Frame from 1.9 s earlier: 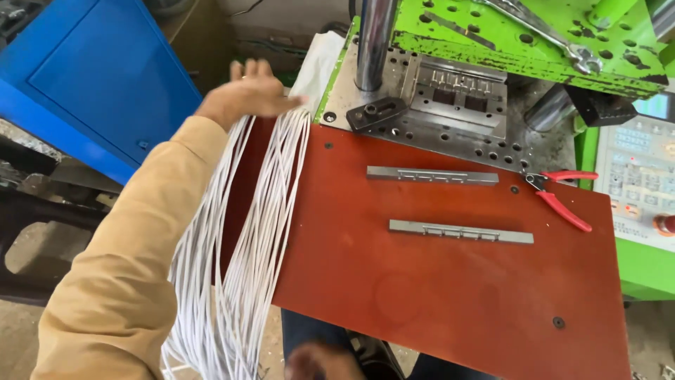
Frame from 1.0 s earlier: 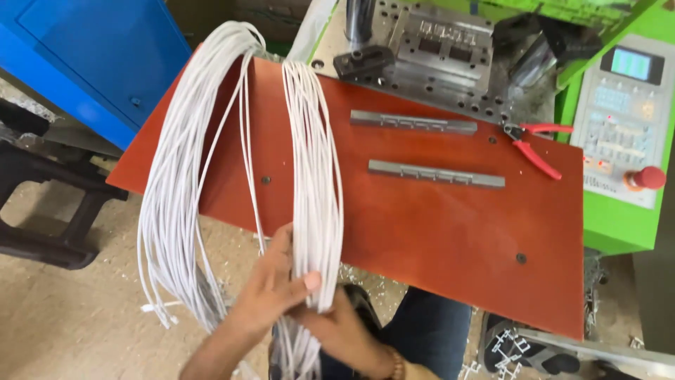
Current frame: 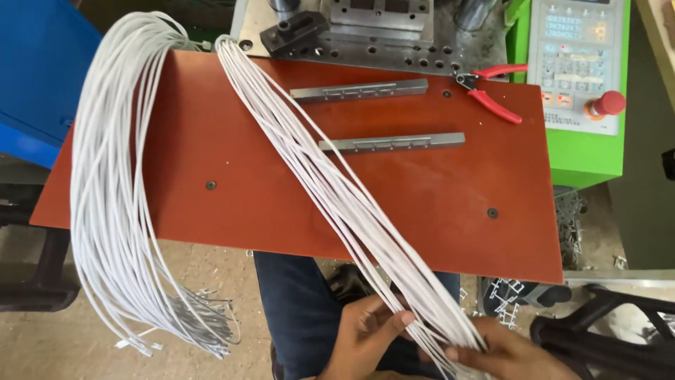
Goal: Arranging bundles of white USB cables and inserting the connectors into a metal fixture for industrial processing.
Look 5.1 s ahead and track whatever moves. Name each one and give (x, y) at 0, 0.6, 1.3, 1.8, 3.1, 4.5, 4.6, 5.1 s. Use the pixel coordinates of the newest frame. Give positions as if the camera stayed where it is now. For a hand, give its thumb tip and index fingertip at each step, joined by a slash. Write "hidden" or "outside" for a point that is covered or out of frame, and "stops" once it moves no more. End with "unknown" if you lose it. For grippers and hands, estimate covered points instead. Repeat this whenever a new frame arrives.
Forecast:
bundle of white USB cables: (348, 201) (345, 191) (351, 186) (331, 175) stops
slotted metal fixture bar: (392, 142) (392, 142) (392, 142) (392, 142) (392, 142) (432, 140) (423, 145) (420, 145)
bunch of four white USB cables: hidden (357, 257) (366, 254) (336, 251) (283, 277) (342, 277) (352, 272) (332, 267)
left hand: (412, 320)/(420, 308) (391, 318)/(398, 302) (443, 349)/(461, 353) (514, 356)/(512, 329) (501, 291)/(507, 304) (400, 156)/(399, 139) (400, 163)/(404, 138) (376, 162)/(378, 136)
right hand: (450, 357)/(432, 344) (420, 341)/(418, 332) (566, 364)/(558, 335) outside/(586, 354) (616, 238)/(512, 190) (453, 170)/(450, 146) (456, 151)/(456, 127) (407, 143)/(402, 132)

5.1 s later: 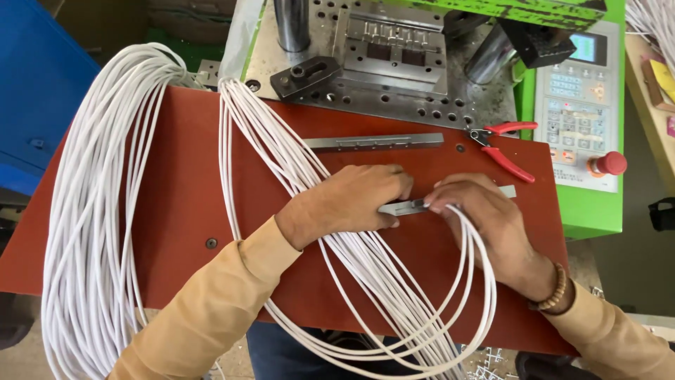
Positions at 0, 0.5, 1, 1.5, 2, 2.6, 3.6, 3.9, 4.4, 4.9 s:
bunch of four white USB cables: (353, 354) (349, 353) (356, 345) (356, 341) (354, 344) (355, 345) (354, 342) (350, 340) (355, 345) (354, 338)
right hand: (434, 215)/(432, 205) (445, 221)/(429, 198) (456, 210)/(458, 189) (461, 203)/(462, 189) (446, 215)/(438, 194) (492, 205)/(487, 191) (488, 210)/(467, 198) (486, 214)/(472, 189) (491, 218)/(480, 191) (470, 216)/(476, 200)

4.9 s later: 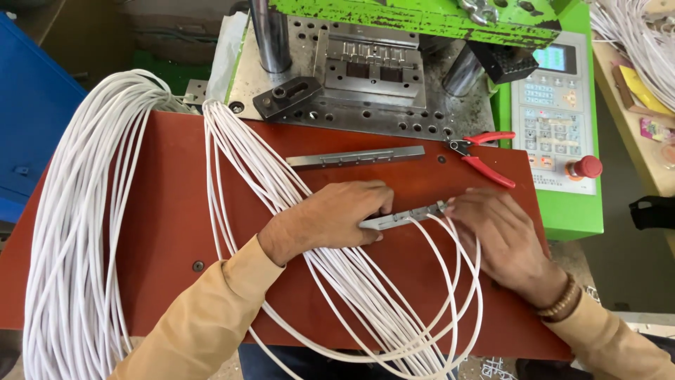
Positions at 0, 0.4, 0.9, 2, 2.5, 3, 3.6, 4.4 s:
slotted metal fixture bar: (422, 213) (422, 216) (420, 216) (408, 160) (379, 63) hidden hidden hidden
bunch of four white USB cables: (348, 354) (350, 349) (349, 353) (355, 370) (325, 275) (325, 268) (322, 274) (321, 274)
left hand: (380, 238)/(378, 214) (379, 238)/(382, 211) (377, 238)/(381, 214) (442, 274)/(414, 249) (392, 114)/(405, 126) (383, 101)/(397, 114) (373, 107)/(375, 108) (361, 103)/(362, 111)
right hand: (455, 224)/(459, 208) (460, 225)/(466, 194) (467, 220)/(466, 181) (475, 185)/(449, 148) (418, 76)/(408, 57) (417, 66)/(414, 60) (406, 87)/(388, 71) (364, 101)/(348, 72)

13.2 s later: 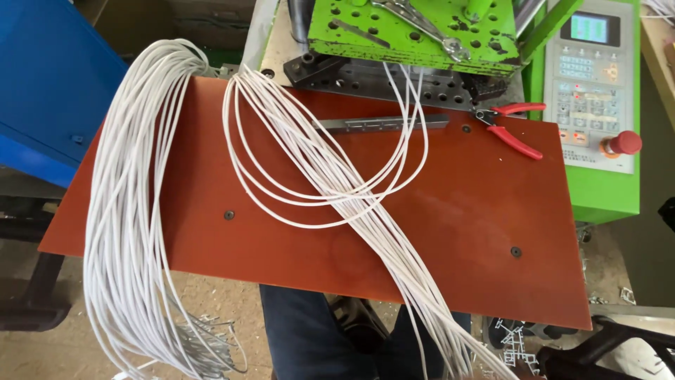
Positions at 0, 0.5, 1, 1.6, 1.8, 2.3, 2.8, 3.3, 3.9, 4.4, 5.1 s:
slotted metal fixture bar: (382, 123) (382, 123) (382, 123) (382, 123) (382, 123) (382, 123) (362, 115) (442, 137) (419, 138) (401, 143) (419, 139)
bunch of four white USB cables: hidden hidden (339, 303) (318, 313) (312, 307) (364, 303) (380, 257) (377, 271) (369, 268) (361, 274) (357, 272)

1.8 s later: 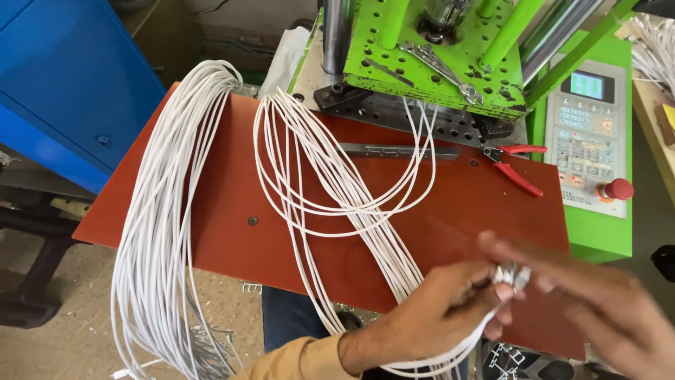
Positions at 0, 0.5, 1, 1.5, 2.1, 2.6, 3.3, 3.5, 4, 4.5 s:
slotted metal fixture bar: (399, 151) (399, 151) (378, 148) (451, 175) (431, 173) (415, 176) (432, 174) (432, 174) (446, 175) (450, 175)
bunch of four white USB cables: (329, 317) (376, 318) (388, 279) (385, 291) (377, 288) (370, 292) stops
left hand: (508, 291)/(522, 294) (498, 192)/(516, 195) (450, 149)/(464, 144) (452, 195)/(458, 168) (412, 195)/(424, 166) (412, 193)/(420, 171) (411, 194)/(416, 172) (410, 193)/(418, 169) (412, 195)/(418, 174) (414, 195)/(420, 176)
right hand: (543, 298)/(503, 243) (476, 219)/(487, 194) (482, 201)/(480, 191) (469, 207)/(471, 193) (442, 179)/(448, 170) (432, 175)/(437, 166) (454, 183)/(448, 169) (450, 184)/(447, 167) (456, 188)/(445, 157) (482, 192)/(473, 175)

